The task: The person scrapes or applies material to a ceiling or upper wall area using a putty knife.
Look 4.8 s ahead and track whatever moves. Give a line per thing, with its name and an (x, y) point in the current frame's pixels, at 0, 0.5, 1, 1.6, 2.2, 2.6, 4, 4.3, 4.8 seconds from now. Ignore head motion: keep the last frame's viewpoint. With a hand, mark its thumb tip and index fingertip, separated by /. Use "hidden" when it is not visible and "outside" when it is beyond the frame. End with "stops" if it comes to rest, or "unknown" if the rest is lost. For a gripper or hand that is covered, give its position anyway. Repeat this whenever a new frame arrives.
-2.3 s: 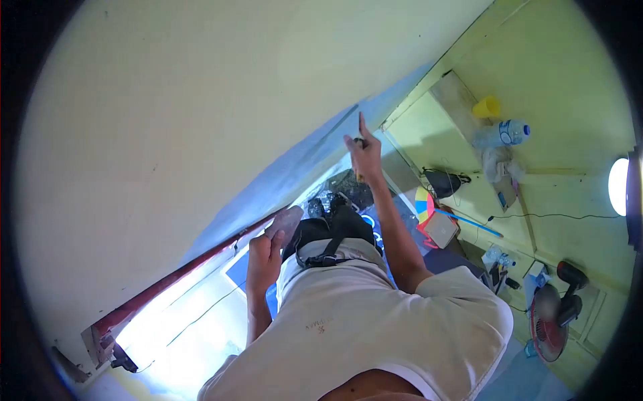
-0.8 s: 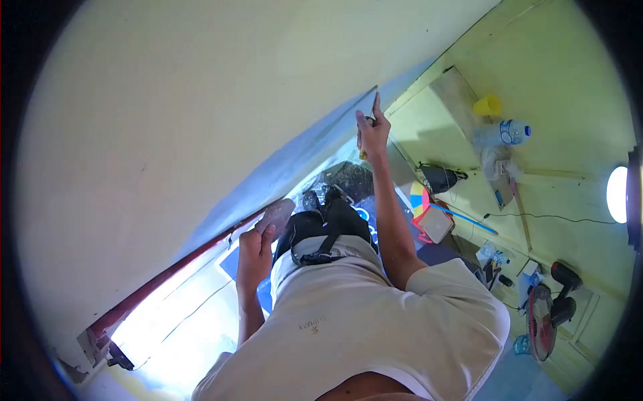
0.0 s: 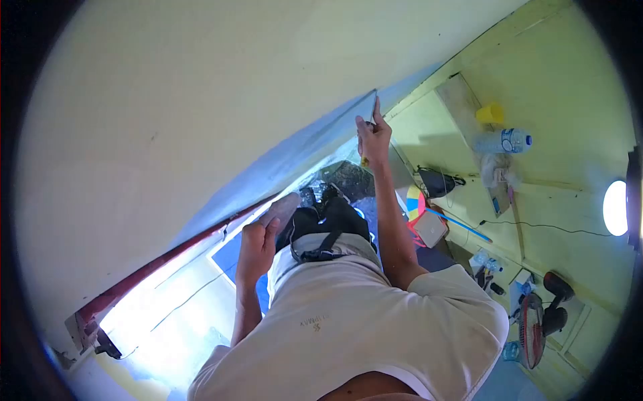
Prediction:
putty knife with yellow handle: (370, 124) (375, 119) (377, 119) (369, 127) (370, 127) (379, 117) (380, 115) (374, 126) (371, 127)
folded gray sandpaper sheet: (280, 213) (283, 215) (282, 210) (286, 208) (287, 204) (292, 201) (297, 192) (305, 185) (302, 189)
left hand: (278, 216)/(272, 229) (280, 220)/(281, 216) (280, 219)/(271, 233) (283, 215)/(283, 215) (283, 212)/(280, 220) (289, 208)/(279, 223) (297, 198)/(287, 210) (303, 194)/(297, 194) (296, 200)/(289, 203)
right hand: (357, 118)/(375, 99) (361, 117)/(379, 98) (361, 119)/(380, 100) (358, 123)/(375, 103) (359, 121)/(377, 100) (367, 111)/(385, 93) (369, 110)/(385, 96) (362, 120)/(378, 101) (359, 121)/(376, 102)

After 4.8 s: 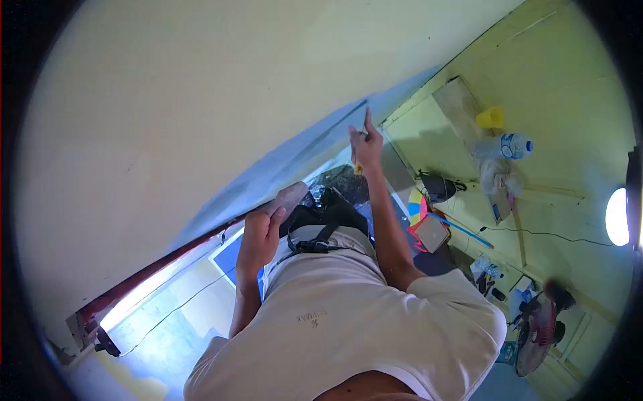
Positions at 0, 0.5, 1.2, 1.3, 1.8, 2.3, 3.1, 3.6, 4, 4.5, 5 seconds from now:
putty knife with yellow handle: (363, 134) (364, 133) (357, 137) (352, 153) (366, 128) (364, 134) (362, 132) (367, 128) (362, 134) (363, 133) (368, 128)
folded gray sandpaper sheet: (287, 199) (289, 201) (282, 200) (282, 194) (283, 183) (290, 184) (297, 180) stops
left hand: (281, 211)/(276, 213) (283, 214)/(276, 219) (279, 210)/(278, 207) (280, 203)/(284, 195) (279, 192)/(283, 184) (285, 190)/(289, 182) (291, 186)/(295, 178) (287, 190)/(288, 185) (289, 184)/(291, 179) (290, 186)/(293, 179) (286, 188)/(286, 182)
right hand: (350, 129)/(368, 109) (351, 127)/(369, 109) (346, 131)/(367, 111) (340, 151)/(351, 125) (358, 120)/(374, 106) (352, 126)/(370, 109) (352, 125)/(370, 109) (352, 128)/(367, 119) (351, 129)/(369, 113) (352, 127)/(372, 110) (355, 123)/(374, 108)

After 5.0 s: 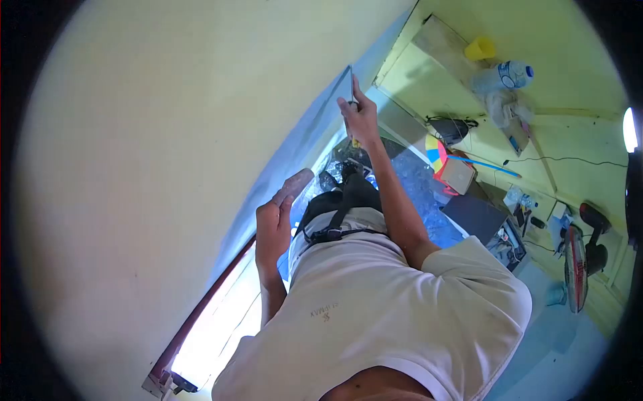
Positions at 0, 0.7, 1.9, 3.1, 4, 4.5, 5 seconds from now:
folded gray sandpaper sheet: (293, 185) (298, 184) (299, 184) (312, 196) (304, 210) (307, 209) (308, 213)
left hand: (289, 197)/(288, 190) (294, 194)/(294, 185) (294, 194)/(295, 182) (309, 205)/(306, 209) (300, 221)/(303, 211) (304, 223)/(305, 220) (305, 228)/(307, 218)

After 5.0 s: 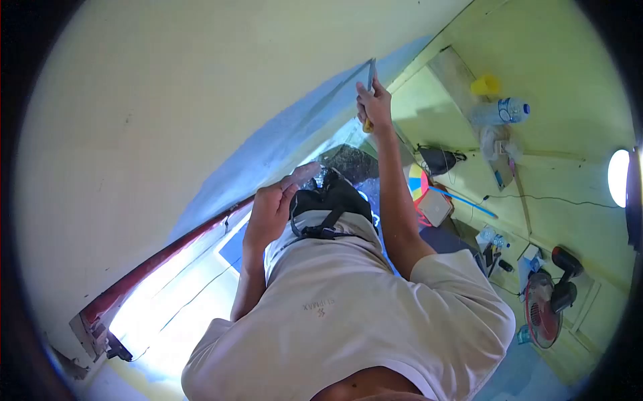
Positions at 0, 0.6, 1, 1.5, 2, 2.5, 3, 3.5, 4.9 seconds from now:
putty knife with yellow handle: (370, 90) (367, 94) (365, 94) (363, 97) (360, 104) (350, 173) (320, 191) (320, 182) (251, 150)
folded gray sandpaper sheet: (300, 175) (302, 178) (303, 181) (301, 184) (305, 181) (276, 175) (277, 177) (239, 181) (201, 206)
left hand: (294, 188)/(297, 181) (296, 190)/(286, 202) (293, 192)/(295, 183) (295, 194)/(289, 200) (299, 191)/(292, 197) (279, 183)/(283, 176) (277, 190)/(280, 176) (243, 187)/(242, 166) (207, 230)/(184, 210)
right hand: (356, 85)/(367, 71) (353, 92)/(367, 76) (352, 90)/(365, 73) (351, 93)/(364, 76) (345, 101)/(360, 84) (344, 193)/(334, 177) (324, 205)/(319, 200) (317, 198)/(305, 179) (228, 207)/(232, 166)

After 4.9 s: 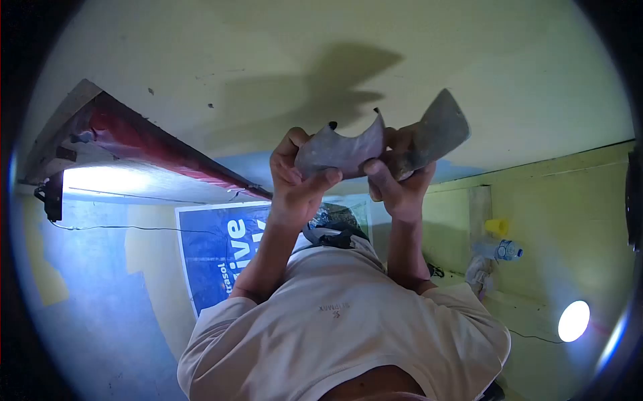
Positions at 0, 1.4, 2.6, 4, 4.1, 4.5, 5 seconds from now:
putty knife with yellow handle: (419, 152) (367, 152) (367, 168) (355, 148) (354, 153) (358, 144) (358, 144)
folded gray sandpaper sheet: (342, 152) (359, 93) (357, 93) (353, 91) stops
left hand: (332, 171)/(319, 142) (325, 100)/(303, 84) (324, 100)/(303, 86) (320, 102)/(298, 88) (320, 98)/(300, 85) stops
right hand: (365, 170)/(390, 150) (369, 148)/(332, 162) (361, 173)/(363, 164) (348, 153)/(332, 168) (350, 151)/(334, 166) stops

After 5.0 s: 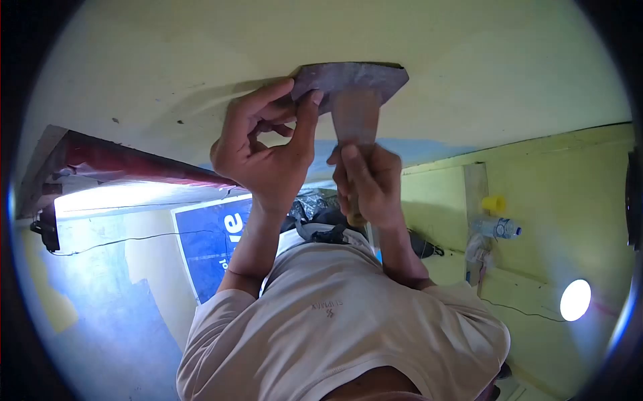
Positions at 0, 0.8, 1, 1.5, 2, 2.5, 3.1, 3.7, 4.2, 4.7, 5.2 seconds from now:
putty knife with yellow handle: (356, 141) (353, 163) (381, 175) (360, 154) (360, 171) (355, 157) (355, 164) (353, 151) (369, 158) (357, 174) (366, 165)
left hand: (313, 98)/(285, 81) (312, 97)/(284, 83) (312, 96)/(287, 83) (310, 99)/(284, 86) (308, 99)/(282, 84) (306, 98)/(279, 86) (306, 98)/(281, 85) (303, 97)/(277, 87) (306, 94)/(273, 85) (300, 94)/(272, 78) (294, 100)/(270, 84)
right hand: (350, 145)/(332, 164) (346, 169)/(332, 177) (384, 190)/(360, 143) (350, 180)/(364, 133) (343, 186)/(363, 126) (355, 168)/(353, 117) (355, 168)/(344, 129) (352, 155)/(341, 111) (369, 169)/(350, 132) (356, 183)/(333, 153) (365, 169)/(339, 139)

